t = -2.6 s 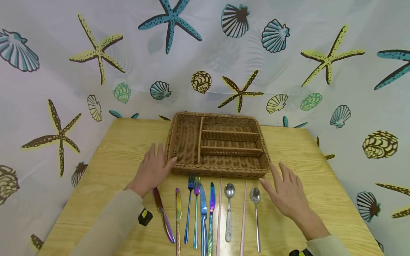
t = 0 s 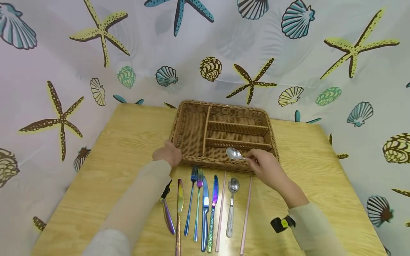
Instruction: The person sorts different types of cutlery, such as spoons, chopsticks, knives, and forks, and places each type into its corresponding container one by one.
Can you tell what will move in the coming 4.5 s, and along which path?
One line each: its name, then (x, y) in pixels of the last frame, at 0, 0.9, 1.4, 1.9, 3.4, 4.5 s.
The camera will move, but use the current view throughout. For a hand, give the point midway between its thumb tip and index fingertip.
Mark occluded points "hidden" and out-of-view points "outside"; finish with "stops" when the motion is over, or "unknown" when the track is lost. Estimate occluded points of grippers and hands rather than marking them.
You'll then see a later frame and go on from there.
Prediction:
plain silver spoon: (247, 158) (230, 160) (225, 161) (219, 158) stops
right hand: (246, 161) (228, 154) (227, 155) (229, 154) (248, 199) (246, 200)

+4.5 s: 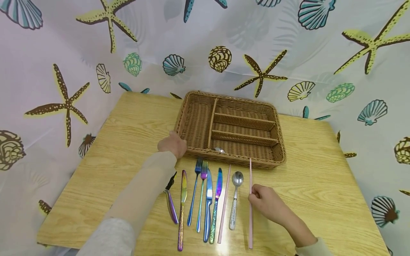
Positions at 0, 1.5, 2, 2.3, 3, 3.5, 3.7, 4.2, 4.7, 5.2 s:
pink chopstick: (250, 203) (213, 125) (199, 122) (196, 124) (193, 123) stops
right hand: (251, 195) (211, 123) (198, 121) (194, 125) (190, 130) (189, 131) (193, 130) (214, 133) (225, 156) (235, 179)

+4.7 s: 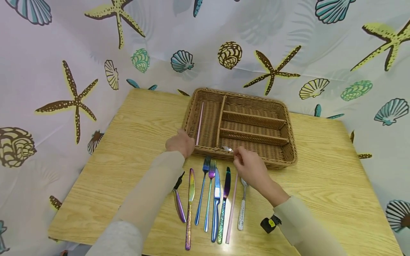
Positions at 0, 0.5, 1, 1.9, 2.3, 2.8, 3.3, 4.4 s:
white-handled spoon: (243, 200) (243, 200) (248, 201) (252, 200) (256, 184) (262, 150) (253, 145) (247, 152)
right hand: (234, 156) (244, 180) (245, 190) (248, 189) (250, 176) (254, 150) (247, 144) (241, 150)

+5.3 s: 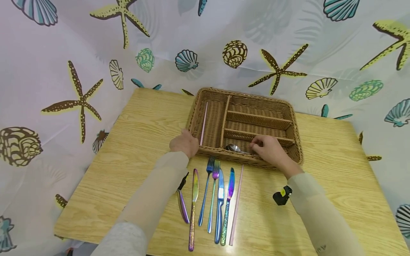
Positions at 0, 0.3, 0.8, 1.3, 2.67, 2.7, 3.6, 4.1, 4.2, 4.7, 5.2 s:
pink chopstick: (237, 204) (237, 204) (237, 204) (237, 204) (240, 205) (241, 205) (243, 193) (235, 168) (234, 164) (230, 149) (226, 138)
right hand: (250, 145) (254, 142) (255, 148) (248, 171) (245, 199) (245, 199) (243, 192) (233, 167) (231, 161) (228, 144) (222, 136)

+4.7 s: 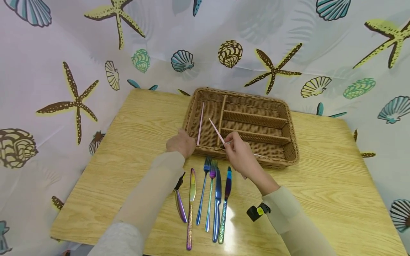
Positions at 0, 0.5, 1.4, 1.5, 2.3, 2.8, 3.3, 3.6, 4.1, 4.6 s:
pink chopstick: (227, 148) (222, 137) (207, 125) stops
right hand: (224, 143) (218, 135) (204, 129) (204, 130) (202, 135) (202, 139) (204, 132) (208, 133) (218, 159) (228, 192)

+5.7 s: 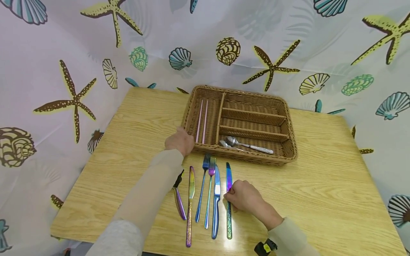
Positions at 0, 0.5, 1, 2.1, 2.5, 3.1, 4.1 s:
iridescent knife with green patterned handle: (229, 200) (231, 199) (237, 198) (255, 146) (259, 134) (258, 126) (251, 128)
right hand: (230, 197) (234, 196) (237, 193) (251, 147) (253, 135) (253, 126) (247, 126)

